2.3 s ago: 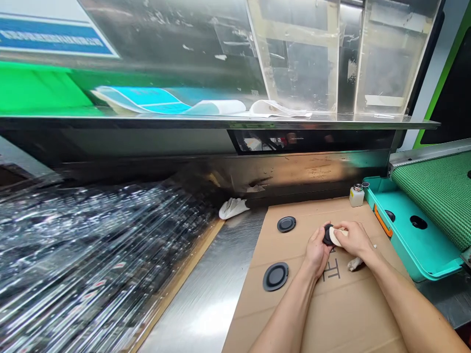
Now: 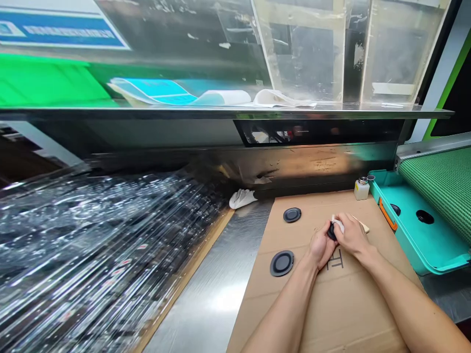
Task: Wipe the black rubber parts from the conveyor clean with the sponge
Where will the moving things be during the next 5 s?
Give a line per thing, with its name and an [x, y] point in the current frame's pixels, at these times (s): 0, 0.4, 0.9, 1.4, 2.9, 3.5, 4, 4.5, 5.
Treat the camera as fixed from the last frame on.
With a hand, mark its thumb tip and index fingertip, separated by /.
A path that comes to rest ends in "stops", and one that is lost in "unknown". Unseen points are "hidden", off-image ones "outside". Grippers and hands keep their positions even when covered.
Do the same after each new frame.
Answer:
white cloth glove: [338, 225] [339, 234] [333, 225] [344, 215] hidden hidden [331, 225] stops
left hand: [331, 220]/[340, 217] [320, 218]/[330, 215] [325, 219]/[334, 215] [321, 219]/[329, 216] [329, 222]/[335, 229] [331, 224]/[337, 234] [328, 220]/[337, 222] [321, 220]/[334, 218] [323, 220]/[333, 216]
right hand: [338, 222]/[336, 222] [338, 232]/[337, 234] [331, 228]/[328, 229] [344, 219]/[340, 215] [337, 228]/[335, 230] [337, 229]/[334, 231] [330, 228]/[328, 229] [328, 234]/[326, 240] [329, 231]/[324, 232]

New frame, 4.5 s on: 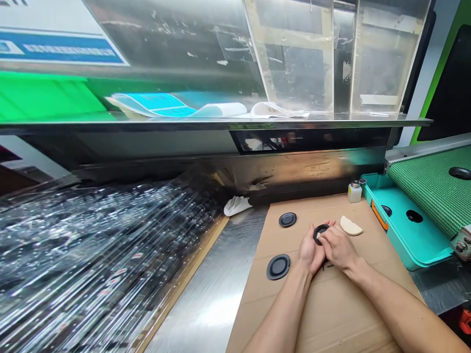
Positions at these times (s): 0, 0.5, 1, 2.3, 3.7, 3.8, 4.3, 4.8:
round black rubber part: [320, 234] [320, 238] [322, 235] [312, 229] [328, 230] [330, 231] [329, 237] [327, 240]
cream half-round sponge: [351, 227] [351, 227] [351, 227] [345, 225] [347, 219] stops
white cloth glove: [325, 226] [325, 224] [325, 223] [342, 274] stops
left hand: [315, 224]/[327, 221] [317, 224]/[326, 220] [316, 224]/[326, 220] [303, 221]/[310, 216] [341, 235]/[322, 211] [343, 237]/[323, 211] [333, 230]/[330, 218] [335, 249]/[330, 225]
right hand: [323, 236]/[321, 242] [323, 234]/[318, 235] [328, 227]/[324, 229] [343, 229]/[343, 223] [347, 224]/[347, 220] stops

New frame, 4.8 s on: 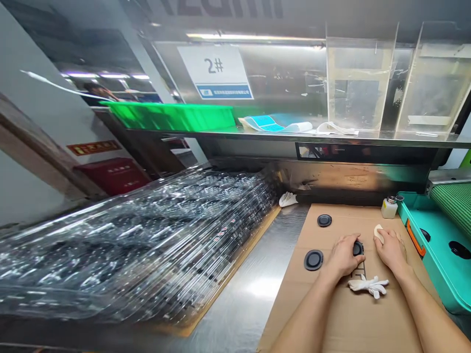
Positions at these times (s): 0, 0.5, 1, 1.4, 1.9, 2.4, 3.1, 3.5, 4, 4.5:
round black rubber part: [357, 248] [323, 218] [327, 219] [318, 241] [317, 268] [317, 269] [315, 259] [306, 261] stops
round black rubber part: outside outside outside outside outside outside outside outside outside [402, 218]
left hand: [364, 259]/[361, 234] [324, 224]/[326, 206] [329, 227]/[331, 209] [312, 229]/[327, 232] [307, 252]/[326, 254] [309, 252]/[325, 256] [324, 270]/[328, 247] [317, 265]/[319, 247] outside [414, 228]/[402, 210]

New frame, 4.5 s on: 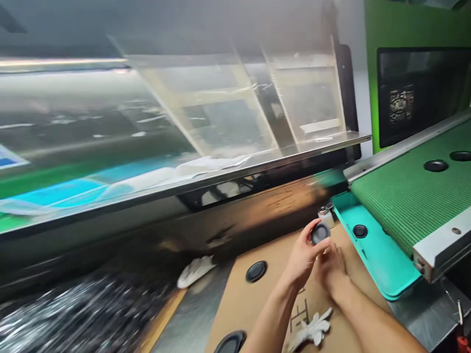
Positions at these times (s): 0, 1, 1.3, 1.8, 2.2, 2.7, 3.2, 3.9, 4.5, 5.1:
round black rubber part: [319, 234] [285, 278] [280, 281] [285, 278] [289, 280] [283, 284] [285, 281] [285, 283] [288, 280] [292, 277]
cream half-round sponge: hidden [284, 286] [287, 272] [299, 277] [307, 281] [287, 270] [299, 279] [287, 269] [296, 260] [311, 253]
left hand: [333, 239]/[323, 221] [277, 268]/[287, 264] [276, 268]/[287, 264] [276, 267]/[288, 262] [281, 268]/[292, 264] stops
right hand: [317, 257]/[317, 253] [279, 288]/[276, 278] [285, 282]/[281, 273] [289, 285]/[287, 274] [292, 282]/[294, 280] [286, 272]/[289, 262] [291, 279]/[291, 275] [285, 271]/[290, 268] [289, 270]/[296, 263] [308, 252]/[312, 247]

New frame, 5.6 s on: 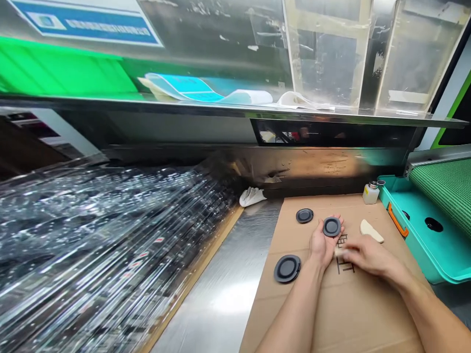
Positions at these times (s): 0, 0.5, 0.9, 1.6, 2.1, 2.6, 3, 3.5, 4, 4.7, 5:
round black rubber part: [332, 227] [340, 229] [339, 234] [341, 231] [339, 231] [340, 235] [342, 230] [344, 234] [340, 231] stops
cream half-round sponge: [371, 231] [371, 231] [371, 231] [371, 231] [371, 231] [371, 231] [371, 231] [371, 231] [371, 231] [339, 230] [336, 235]
white cloth glove: [340, 253] [343, 227] [339, 225] [344, 226] [343, 226] [341, 226] [344, 223] [347, 220] [352, 241] [359, 277] [359, 277]
left hand: [323, 219]/[333, 216] [333, 222]/[342, 217] [339, 222]/[345, 223] [337, 224]/[344, 222] [340, 224]/[346, 226] [339, 223]/[344, 226] [338, 223]/[346, 224] [342, 225]/[346, 224] [335, 226]/[342, 220] stops
right hand: [345, 254]/[346, 257] [342, 236]/[339, 238] [344, 227]/[341, 230] [345, 232]/[342, 233] [346, 234]/[343, 237] [344, 231]/[342, 234] [341, 242]/[340, 245] [348, 224]/[346, 227] [343, 240]/[340, 241] [343, 238]/[339, 228] [340, 237]/[334, 228]

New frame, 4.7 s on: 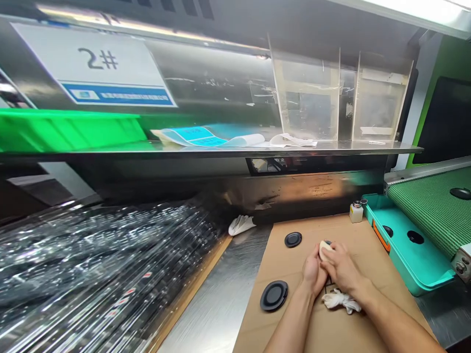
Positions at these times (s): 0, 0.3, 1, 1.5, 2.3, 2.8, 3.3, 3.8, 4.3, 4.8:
round black rubber part: [326, 249] [323, 251] [323, 248] [332, 250] [323, 264] [300, 241] [299, 238] [290, 243] stops
round black rubber part: [461, 193] [461, 193] [461, 193] [461, 193] [461, 193] [461, 193] [461, 193] [461, 193] [461, 193] [408, 197]
cream half-round sponge: [325, 250] [322, 256] [348, 244] [349, 244] [347, 244] [348, 244] [347, 244] [347, 242] hidden hidden
left hand: [318, 244]/[326, 239] [318, 245]/[325, 241] [324, 242]/[320, 235] [341, 255]/[325, 236] [331, 271]/[318, 258] [302, 255]/[301, 230] [300, 249]/[304, 234] [294, 248]/[294, 229] [448, 192]/[433, 187] [410, 198]/[399, 196]
right hand: [328, 257]/[324, 248] [325, 257]/[320, 249] [347, 248]/[348, 239] [347, 247]/[348, 238] [346, 248]/[348, 239] [346, 249]/[347, 241] stops

